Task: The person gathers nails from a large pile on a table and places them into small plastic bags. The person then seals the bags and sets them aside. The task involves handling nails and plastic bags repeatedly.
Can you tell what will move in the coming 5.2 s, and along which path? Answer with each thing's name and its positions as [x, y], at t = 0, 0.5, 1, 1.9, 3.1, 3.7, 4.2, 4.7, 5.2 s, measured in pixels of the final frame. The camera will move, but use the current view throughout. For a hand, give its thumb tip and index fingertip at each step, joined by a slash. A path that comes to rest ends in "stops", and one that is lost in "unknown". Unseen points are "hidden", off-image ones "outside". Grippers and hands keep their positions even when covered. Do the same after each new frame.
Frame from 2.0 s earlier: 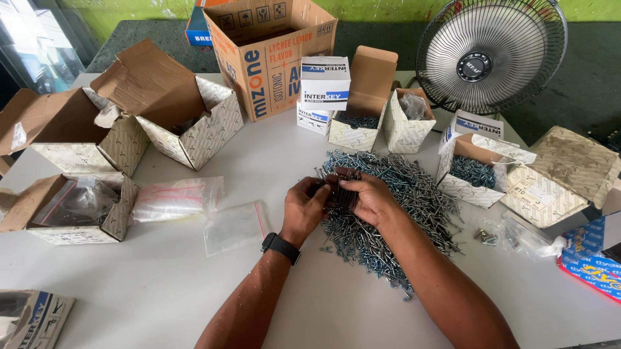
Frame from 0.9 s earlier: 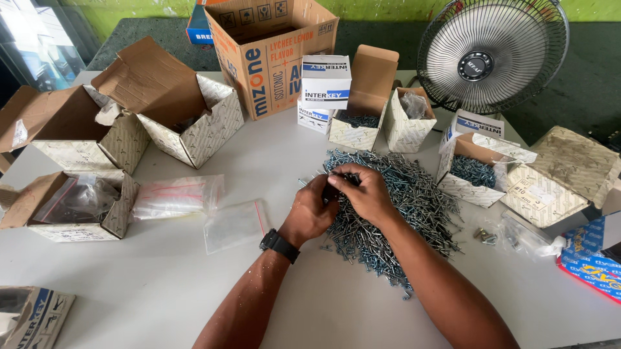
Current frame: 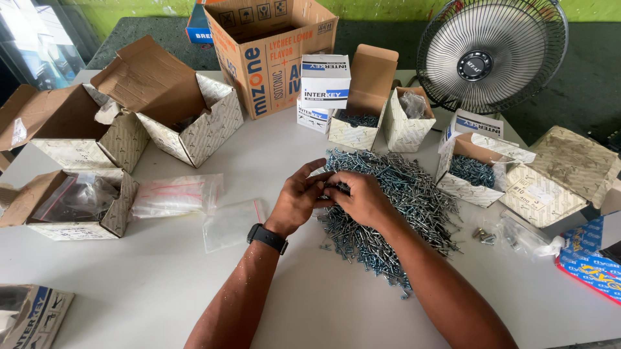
bunch of dark nails: [334, 190] [332, 194] [325, 202] [340, 189] [335, 185] stops
left hand: [322, 184]/[325, 160] [325, 167]/[335, 170] [288, 155]/[325, 162] [336, 192]/[338, 190] [338, 195]/[333, 195] stops
right hand: [326, 192]/[324, 187] [319, 202]/[317, 197] [312, 212]/[316, 203] [336, 182]/[336, 178] [336, 185]/[333, 164] [338, 185]/[334, 164] [340, 186]/[336, 166] [337, 187]/[330, 165] [337, 188]/[328, 165]

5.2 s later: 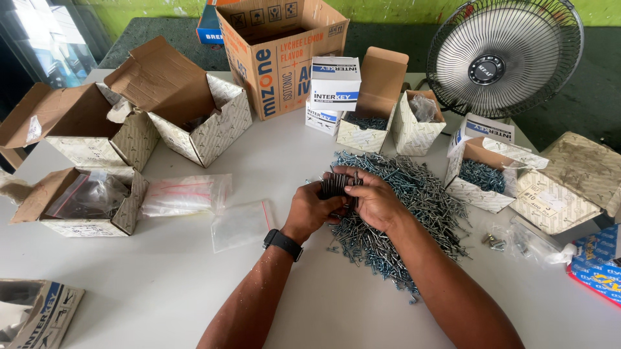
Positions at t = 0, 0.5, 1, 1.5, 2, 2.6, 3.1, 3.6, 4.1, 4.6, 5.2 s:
bunch of dark nails: [338, 187] [338, 187] [340, 190] [343, 187] [342, 187] [326, 190] [303, 183] [302, 187] [305, 184] [316, 191] [314, 192]
left hand: [346, 199]/[338, 197] [350, 198]/[341, 195] [352, 205]/[341, 198] [353, 203]/[345, 196] [355, 203]/[344, 196] [339, 192]/[338, 188] [313, 167]/[312, 181] [315, 169]/[313, 178] [314, 174]/[319, 173] [330, 180]/[331, 180] [321, 181]/[323, 178]
right hand: [345, 190]/[335, 167] [354, 188]/[340, 164] [355, 189]/[339, 161] [361, 192]/[343, 159] [360, 191]/[343, 159] [362, 167]/[357, 147] [369, 202]/[371, 191] [375, 203]/[373, 202] [381, 195]/[383, 194] [337, 197]/[336, 193] [418, 183]/[421, 185]

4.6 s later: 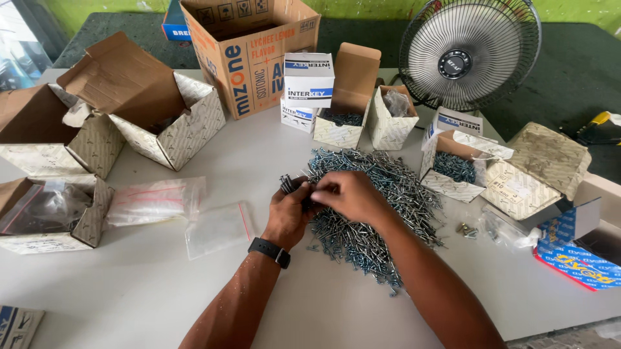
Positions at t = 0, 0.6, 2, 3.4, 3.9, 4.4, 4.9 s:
bunch of dark nails: [296, 190] [294, 191] [303, 185] [294, 222] [301, 229] stops
left hand: [309, 178]/[310, 179] [300, 180]/[303, 177] [311, 191]/[299, 166] [311, 205]/[313, 204] [313, 214]/[314, 211] stops
right hand: [317, 195]/[316, 191] [396, 178]/[399, 179] [314, 191]/[295, 168] [292, 263]/[281, 186] [293, 265]/[280, 203] [290, 247]/[285, 201] [292, 253]/[284, 203]

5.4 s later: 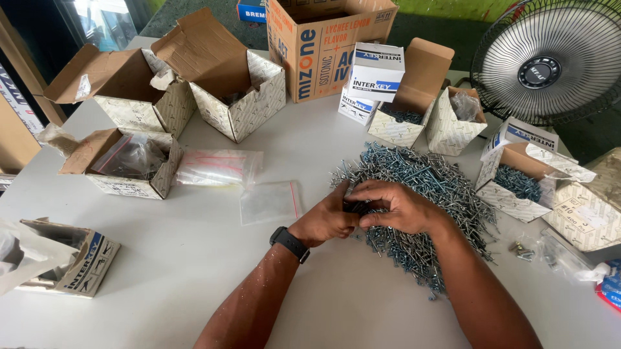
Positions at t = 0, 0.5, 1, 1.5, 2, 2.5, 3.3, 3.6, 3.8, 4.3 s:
bunch of dark nails: [357, 206] [353, 209] [353, 209] [370, 190] [361, 200] [359, 224] [364, 231] [362, 237] [359, 232] [357, 230]
small clear zip bag: [270, 203] [270, 203] [270, 203] [270, 203] [288, 203] [315, 222] [323, 228] [325, 230] [343, 210] [347, 211]
left hand: [362, 221]/[352, 189] [369, 230]/[344, 185] [370, 232]/[345, 175] [297, 228]/[289, 171] [300, 222]/[300, 184] [336, 222]/[338, 190] [334, 209]/[335, 199] [338, 215]/[338, 198] [339, 239]/[343, 178] [343, 223]/[351, 198]
right hand: [363, 222]/[349, 200] [353, 196]/[353, 202] [352, 193]/[352, 205] [377, 172]/[375, 185] [365, 177]/[365, 191] [346, 198]/[341, 203] [346, 210]/[340, 211] [342, 217]/[338, 216] [347, 207]/[343, 208] [349, 205]/[346, 206]

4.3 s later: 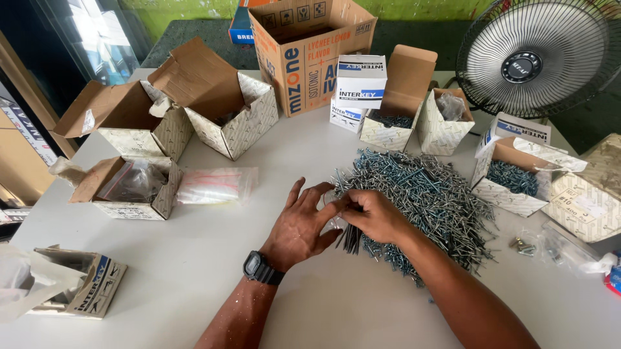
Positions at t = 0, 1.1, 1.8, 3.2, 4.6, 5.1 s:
bunch of dark nails: [351, 237] [349, 203] [348, 210] [333, 220] [329, 210] [330, 212]
small clear zip bag: [336, 219] [322, 223] [323, 226] [305, 238] [305, 213] [304, 215]
left hand: [337, 231]/[342, 205] [339, 225]/[328, 211] [343, 231]/[338, 212] [340, 236]/[332, 183] [314, 192]/[317, 189] [312, 192]/[316, 189]
right hand: [342, 213]/[339, 214] [353, 185]/[352, 195] [346, 193]/[348, 207] [331, 228]/[328, 226] [344, 205]/[337, 202] [346, 201]/[345, 196]

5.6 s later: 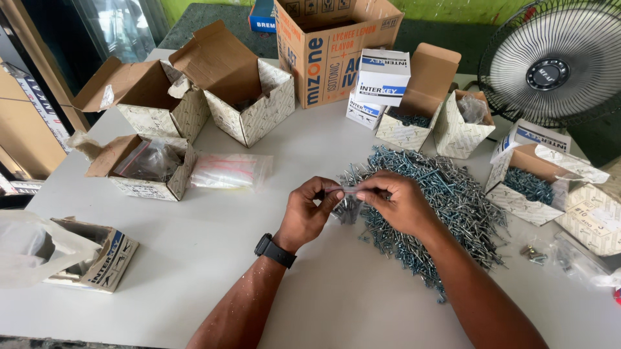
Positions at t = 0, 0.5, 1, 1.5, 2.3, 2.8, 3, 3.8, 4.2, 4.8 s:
bunch of dark nails: [347, 208] [343, 215] [341, 210] [341, 206] [344, 198] [338, 198] [332, 196] [340, 192] [283, 94] hidden
small clear zip bag: [347, 204] [343, 210] [341, 205] [341, 201] [344, 194] [338, 195] [334, 197] [340, 186] [282, 92] hidden
left hand: [341, 192]/[340, 189] [340, 198]/[339, 199] [333, 193]/[332, 193] [328, 187]/[326, 190] [326, 183]/[325, 186] [327, 186]/[325, 188] [324, 183]/[323, 185] [314, 178]/[321, 182] [296, 173]/[307, 180] [284, 160]/[292, 164]
right hand: [360, 192]/[355, 188] [351, 202]/[350, 196] [362, 196]/[359, 196] [360, 187]/[355, 189] [363, 183]/[359, 182] [356, 193]/[348, 187] [333, 212]/[336, 184] [332, 165]/[339, 178] [281, 84]/[283, 78] [307, 147]/[308, 141]

